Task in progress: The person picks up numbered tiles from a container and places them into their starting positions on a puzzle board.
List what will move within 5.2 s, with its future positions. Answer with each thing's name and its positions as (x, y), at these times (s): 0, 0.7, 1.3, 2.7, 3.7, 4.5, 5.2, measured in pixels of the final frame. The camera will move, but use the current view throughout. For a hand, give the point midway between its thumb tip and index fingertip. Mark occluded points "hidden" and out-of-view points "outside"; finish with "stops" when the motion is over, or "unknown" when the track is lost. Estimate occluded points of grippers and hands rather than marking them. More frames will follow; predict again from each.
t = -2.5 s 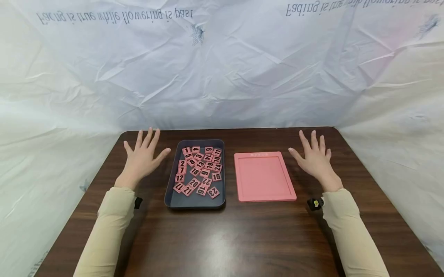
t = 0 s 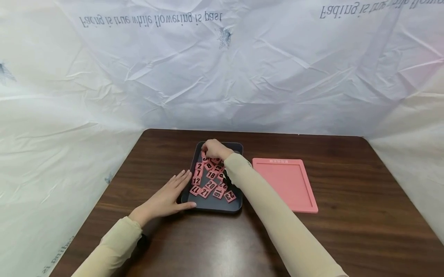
pink number 1 tile: (204, 154) (205, 156) (227, 142) (262, 164) stops
right hand: (203, 152) (205, 152) (227, 138) (264, 160) (265, 159) (242, 148) (206, 157)

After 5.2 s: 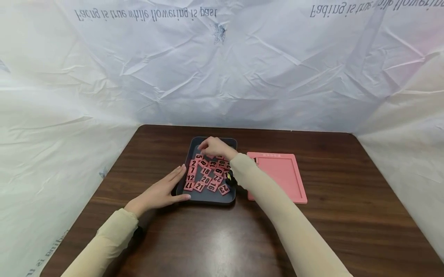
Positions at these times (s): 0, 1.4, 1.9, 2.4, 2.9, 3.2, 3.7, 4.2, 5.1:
pink number 2 tile: (193, 163) (193, 163) (194, 162) (205, 152) (239, 143) (254, 142) (264, 152) (264, 160) (264, 160)
dark gray tray: (209, 170) (209, 170) (209, 170) (209, 170) (209, 170) (212, 169) hidden hidden (215, 161)
right hand: (200, 151) (191, 163) (191, 161) (204, 149) (238, 139) (254, 139) (266, 149) (266, 155) (266, 157)

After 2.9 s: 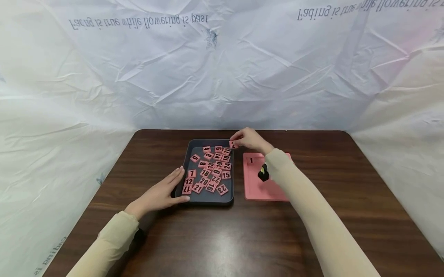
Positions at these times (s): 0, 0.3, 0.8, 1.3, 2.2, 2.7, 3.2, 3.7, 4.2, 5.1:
pink number 2 tile: (234, 144) (249, 143) (259, 152) (260, 160) stops
dark gray tray: (207, 172) (208, 170) hidden hidden (211, 163) stops
right hand: (233, 141) (249, 140) (261, 149) (261, 155) (261, 157) (261, 158) (259, 155) (242, 140) (215, 140) (207, 150)

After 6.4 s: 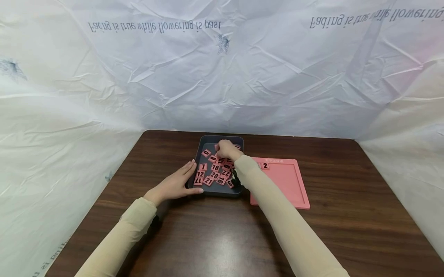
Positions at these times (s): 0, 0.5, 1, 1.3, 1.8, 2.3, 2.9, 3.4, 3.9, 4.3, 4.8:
pink number 3 tile: (217, 153) (219, 153) (231, 144) (247, 140) (269, 148) (275, 161) (275, 165) stops
right hand: (217, 153) (219, 151) (233, 140) (249, 136) (273, 144) (279, 157) (278, 162) (277, 163) (277, 162) (277, 154) (257, 142)

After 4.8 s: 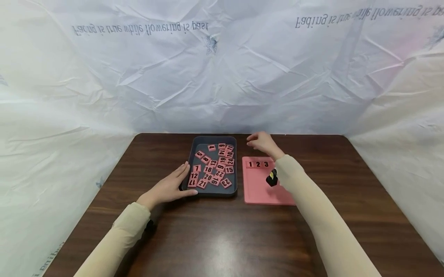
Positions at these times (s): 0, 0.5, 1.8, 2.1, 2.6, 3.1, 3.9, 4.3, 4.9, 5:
pink number 4 tile: (212, 147) (212, 147) (209, 148) (208, 148) (214, 135) (236, 131) (268, 151) (271, 160) (274, 163) (275, 164)
right hand: (249, 141) (228, 138) (207, 151) (206, 148) (214, 135) (235, 130) (268, 151) (273, 159) (277, 163) (276, 163)

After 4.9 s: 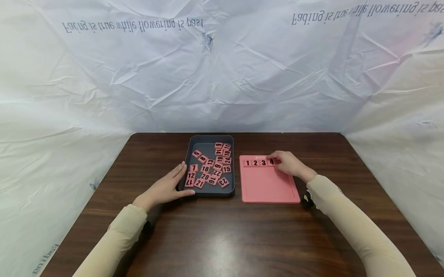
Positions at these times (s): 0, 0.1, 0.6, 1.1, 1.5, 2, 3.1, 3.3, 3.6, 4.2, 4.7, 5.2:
pink number 5 tile: (196, 154) (196, 154) (196, 154) (196, 154) (196, 154) (196, 154) (196, 154) (196, 155) (195, 155) (195, 149) (203, 140) (224, 132)
right hand: (274, 161) (273, 161) (272, 162) (271, 163) (271, 163) (255, 146) (198, 151) (195, 157) (194, 160) (195, 151) (204, 138) (225, 128)

